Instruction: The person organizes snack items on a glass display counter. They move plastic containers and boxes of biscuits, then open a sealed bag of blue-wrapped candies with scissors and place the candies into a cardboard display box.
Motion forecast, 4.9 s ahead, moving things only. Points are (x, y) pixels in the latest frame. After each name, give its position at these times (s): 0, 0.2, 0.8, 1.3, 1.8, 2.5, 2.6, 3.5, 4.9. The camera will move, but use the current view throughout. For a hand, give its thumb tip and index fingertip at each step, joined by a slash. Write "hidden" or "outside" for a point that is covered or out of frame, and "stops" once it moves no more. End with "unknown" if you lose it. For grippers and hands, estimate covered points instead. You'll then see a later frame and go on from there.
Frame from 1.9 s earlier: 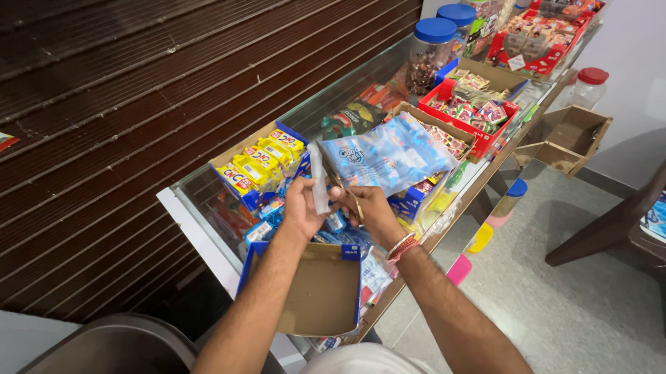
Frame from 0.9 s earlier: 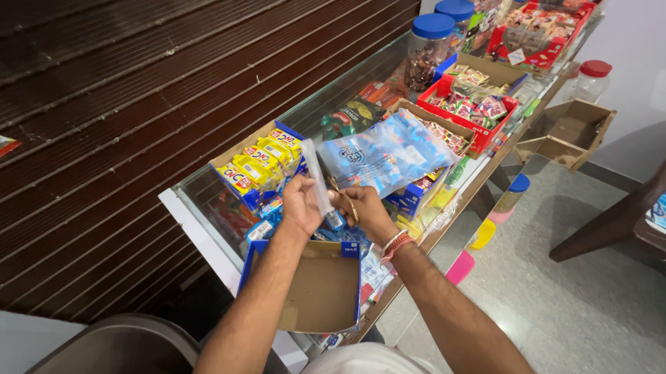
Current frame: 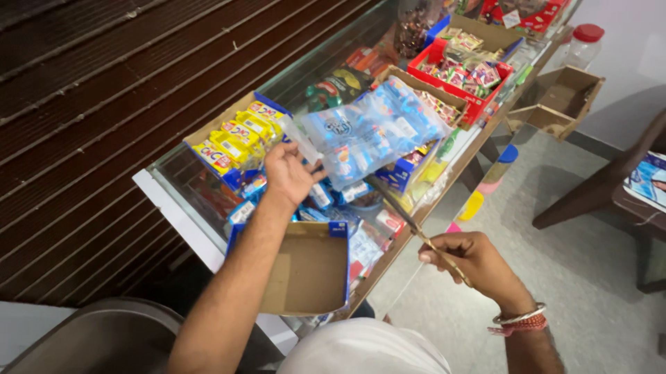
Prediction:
brass-handled scissors: (418, 232) (408, 237) (380, 216) (363, 198) hidden hidden hidden (373, 207) (373, 207)
clear plastic strip: (301, 142) (301, 140) (301, 142) (303, 145) (304, 145) (330, 117) (331, 109) (357, 122) (338, 122)
translucent Good Day bag of blue packets: (373, 130) (373, 130) (373, 130) (373, 130) (376, 132) (394, 117) (397, 114) stops
left hand: (292, 145)/(304, 138) (294, 145)/(306, 137) (295, 148)/(307, 141) (298, 152)/(307, 146) (301, 152)/(305, 146) (337, 127)/(337, 131) (337, 119)/(335, 124) (367, 127)/(364, 131) (345, 130)/(342, 131)
right hand: (425, 254)/(424, 258) (410, 257)/(424, 264) (389, 222)/(388, 217) (377, 205)/(375, 200) (366, 167)/(375, 167) (374, 141)/(401, 126) (392, 136)/(407, 128) (412, 125)/(425, 101) (368, 158)/(368, 164)

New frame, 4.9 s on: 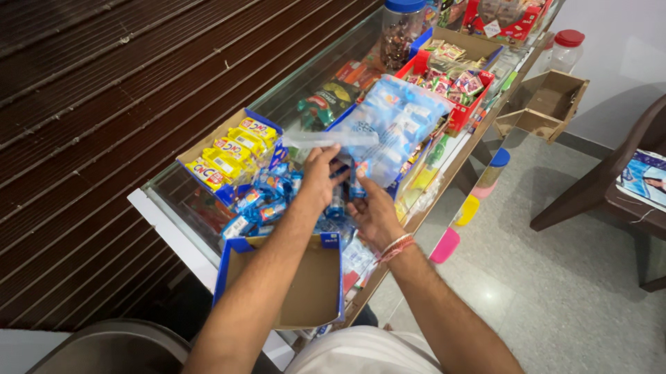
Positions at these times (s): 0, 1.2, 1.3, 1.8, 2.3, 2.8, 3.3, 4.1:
clear plastic strip: (330, 139) (322, 140) (328, 135) (266, 157) (229, 208) (224, 219) (224, 220) (220, 233)
open blue cardboard display box: (282, 280) (282, 280) (282, 280) (282, 280) (282, 280) (289, 304) (288, 305) (267, 316)
small blue snack packet: (358, 180) (347, 182) (347, 180) (338, 203) (271, 295) (233, 312) (223, 313) (192, 293)
small blue snack packet: hidden (335, 160) (335, 161) (276, 189) (236, 240) (230, 250) (230, 250) (232, 269)
left hand: (337, 147)/(334, 148) (329, 147)/(325, 148) (334, 139)/(332, 139) (274, 165)/(273, 164) (234, 220)/(238, 210) (228, 233)/(233, 220) (229, 232)/(232, 222) (218, 248)/(234, 223)
right hand: (361, 174)/(361, 180) (346, 185)/(344, 180) (346, 186)/(345, 181) (347, 192)/(341, 182) (271, 290)/(285, 266) (242, 302)/(245, 288) (241, 317)/(251, 292) (225, 277)/(250, 244)

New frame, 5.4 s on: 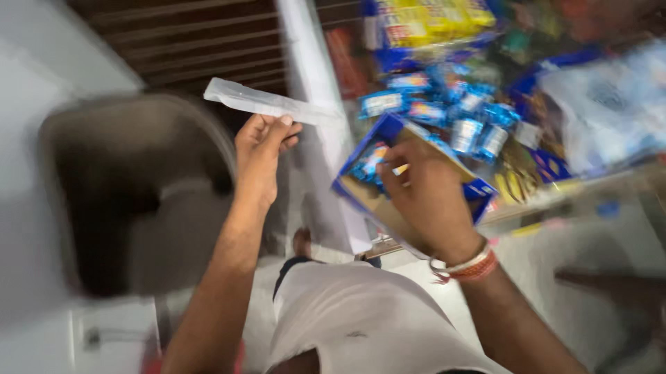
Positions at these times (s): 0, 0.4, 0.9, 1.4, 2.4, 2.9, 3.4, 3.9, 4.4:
clear plastic strip: (271, 105) (172, 284) hidden hidden hidden hidden hidden hidden hidden
small blue snack packet: (382, 104) (382, 104) (382, 104) (382, 104) (373, 103) (366, 85) (364, 86) (372, 89) (395, 88)
small blue snack packet: (493, 141) (493, 141) (493, 141) (493, 141) (493, 141) (493, 141) (478, 129) (463, 116) (439, 138)
left hand: (285, 119)/(290, 120) (182, 284)/(187, 279) outside (208, 236)/(206, 235) (370, 114)/(371, 89) (369, 84)/(374, 85) (370, 79)/(383, 80) (383, 90)/(389, 92) (407, 95)/(413, 67)
right hand: (384, 172)/(392, 162) (293, 213)/(297, 198) (331, 189)/(334, 172) (397, 149)/(400, 136) (479, 147)/(492, 142) (448, 132)/(463, 123) (454, 114)/(480, 103) (421, 125)/(479, 106) (453, 135)/(461, 115)

